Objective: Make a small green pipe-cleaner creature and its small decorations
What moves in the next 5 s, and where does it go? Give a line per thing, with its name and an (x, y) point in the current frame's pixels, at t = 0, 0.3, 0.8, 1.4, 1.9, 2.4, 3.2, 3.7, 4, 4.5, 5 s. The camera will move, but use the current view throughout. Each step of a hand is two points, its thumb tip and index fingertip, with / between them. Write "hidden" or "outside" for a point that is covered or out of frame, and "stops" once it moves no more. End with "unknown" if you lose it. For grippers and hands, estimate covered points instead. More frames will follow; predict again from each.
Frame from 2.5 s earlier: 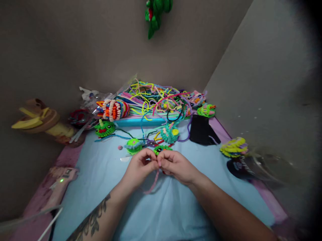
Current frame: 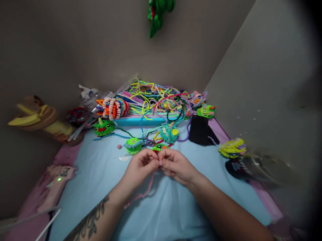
pink pipe cleaner: (151, 183) (151, 185) (150, 187) (148, 182) (149, 177) (158, 162) (144, 179) (152, 176) (154, 176) (157, 175) (161, 162)
left hand: (163, 161)/(157, 161) (162, 162)/(163, 158) (158, 157)/(158, 166) (161, 158)/(162, 161) (159, 158)/(156, 157) (159, 160)/(161, 163) (158, 155)/(159, 161) (160, 159)/(158, 154) (160, 161)/(161, 156) (155, 155)/(157, 157) (160, 160)/(161, 160)
right hand: (160, 160)/(161, 162) (160, 160)/(163, 157) (161, 159)/(157, 160) (162, 157)/(162, 160) (158, 162)/(160, 163) (156, 165)/(164, 163) (160, 158)/(155, 157) (158, 158)/(159, 160) (157, 161)/(159, 163) (153, 161)/(155, 162) (155, 165)/(162, 159)

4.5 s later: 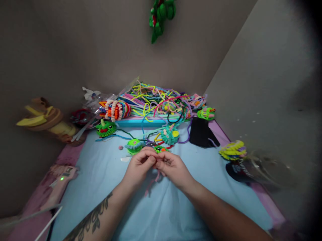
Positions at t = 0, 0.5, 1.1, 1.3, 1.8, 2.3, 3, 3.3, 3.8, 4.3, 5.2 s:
pink pipe cleaner: (158, 176) (162, 163) (157, 161) (159, 160) (158, 159) (163, 165) (166, 177) (167, 175) (157, 164) (168, 162) (164, 154)
left hand: (156, 156)/(158, 158) (161, 161)/(162, 161) (157, 158)/(158, 163) (159, 159)/(159, 163) (156, 157)/(156, 163) (161, 163)/(162, 167) (154, 164)/(163, 160) (154, 157)/(156, 159) (155, 151)/(153, 154) (159, 159)/(160, 161) (156, 161)/(156, 160)
right hand: (154, 162)/(156, 163) (156, 166)/(163, 160) (160, 160)/(157, 161) (160, 160)/(158, 161) (163, 160)/(159, 162) (160, 159)/(162, 162) (158, 162)/(159, 161) (157, 157)/(159, 160) (161, 165)/(155, 159) (161, 160)/(156, 161) (159, 160)/(161, 162)

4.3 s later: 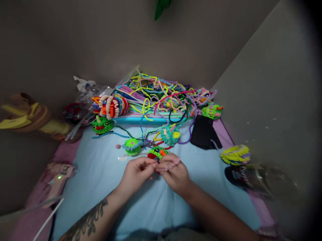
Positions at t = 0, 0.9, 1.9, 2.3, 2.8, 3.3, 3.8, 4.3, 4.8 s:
pink pipe cleaner: (166, 168) (162, 161) (166, 159) (161, 164) (159, 162) (168, 164) (162, 186) (160, 174) (153, 170)
left hand: (157, 165)/(158, 165) (153, 167)/(153, 166) (159, 168)/(156, 167) (160, 173)/(157, 170) (155, 166)/(150, 167) (160, 174)/(162, 170) (162, 177)/(162, 174) (158, 174)/(160, 176) (158, 179)/(158, 173)
right hand: (159, 167)/(154, 168) (157, 167)/(159, 169) (160, 166)/(163, 169) (160, 167)/(163, 166) (156, 171)/(155, 169) (162, 170)/(163, 173) (163, 180)/(156, 181) (160, 177)/(161, 180) (156, 180)/(157, 175)

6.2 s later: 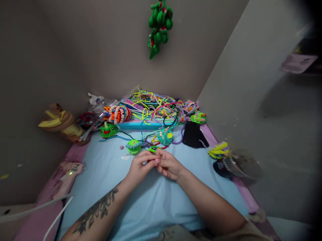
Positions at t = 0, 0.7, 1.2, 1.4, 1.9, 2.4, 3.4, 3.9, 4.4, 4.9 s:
left hand: (157, 161)/(160, 159) (157, 159)/(155, 162) (157, 157)/(157, 160) (157, 157)/(157, 159) (156, 157)/(154, 156) (157, 158)/(156, 152) (156, 155)/(155, 160) (156, 167)/(151, 166) (158, 165)/(161, 160) (157, 163)/(158, 154)
right hand: (155, 160)/(158, 159) (154, 162)/(153, 159) (156, 158)/(154, 157) (156, 159)/(153, 156) (157, 156)/(157, 157) (156, 159)/(158, 160) (157, 158)/(154, 157) (153, 165)/(153, 165) (155, 160)/(155, 169) (155, 159)/(154, 161)

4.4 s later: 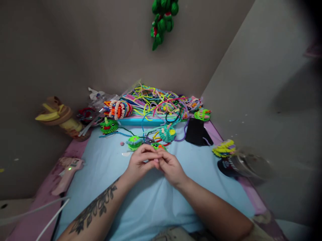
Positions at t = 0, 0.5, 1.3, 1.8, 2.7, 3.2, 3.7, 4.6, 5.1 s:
pink pipe cleaner: (156, 161) (156, 156) (158, 160) (156, 156) (156, 154) (156, 155) (156, 155) (157, 157) (162, 151)
left hand: (159, 162)/(162, 157) (159, 159)/(160, 150) (158, 158)/(160, 159) (156, 158)/(159, 154) (156, 153)/(157, 155) (156, 155)/(158, 158) (156, 150)/(157, 157) (158, 155)/(156, 161) (158, 155)/(158, 149)
right hand: (157, 157)/(156, 166) (156, 155)/(155, 157) (157, 160)/(161, 161) (157, 155)/(158, 160) (159, 155)/(159, 152) (158, 155)/(157, 156) (158, 155)/(156, 151) (156, 159)/(155, 158) (161, 150)/(160, 152)

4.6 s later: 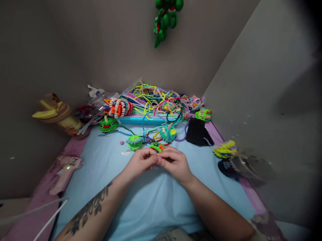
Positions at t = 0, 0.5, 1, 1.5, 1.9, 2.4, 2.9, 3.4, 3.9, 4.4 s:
pink pipe cleaner: (158, 157) (164, 151) (161, 160) (160, 155) (159, 157) (158, 156) (159, 162) (160, 159) (157, 160) (103, 132)
green pipe-cleaner creature with red base: (156, 148) (156, 148) (156, 148) (156, 148) (156, 148) (156, 148) (156, 148) (156, 148) (156, 148) (158, 157)
left hand: (159, 155)/(157, 161) (160, 155)/(160, 149) (159, 158)/(163, 156) (159, 159)/(162, 152) (159, 159)/(164, 154) (159, 157)/(160, 159) (162, 161)/(159, 164) (161, 160)/(161, 159) (160, 163)/(158, 163) (108, 133)/(105, 129)
right hand: (157, 160)/(156, 159) (163, 151)/(161, 153) (158, 159)/(160, 161) (160, 159)/(158, 160) (159, 156)/(158, 156) (160, 158)/(156, 151) (157, 163)/(157, 161) (160, 160)/(155, 157) (158, 163)/(153, 161) (154, 162)/(154, 146)

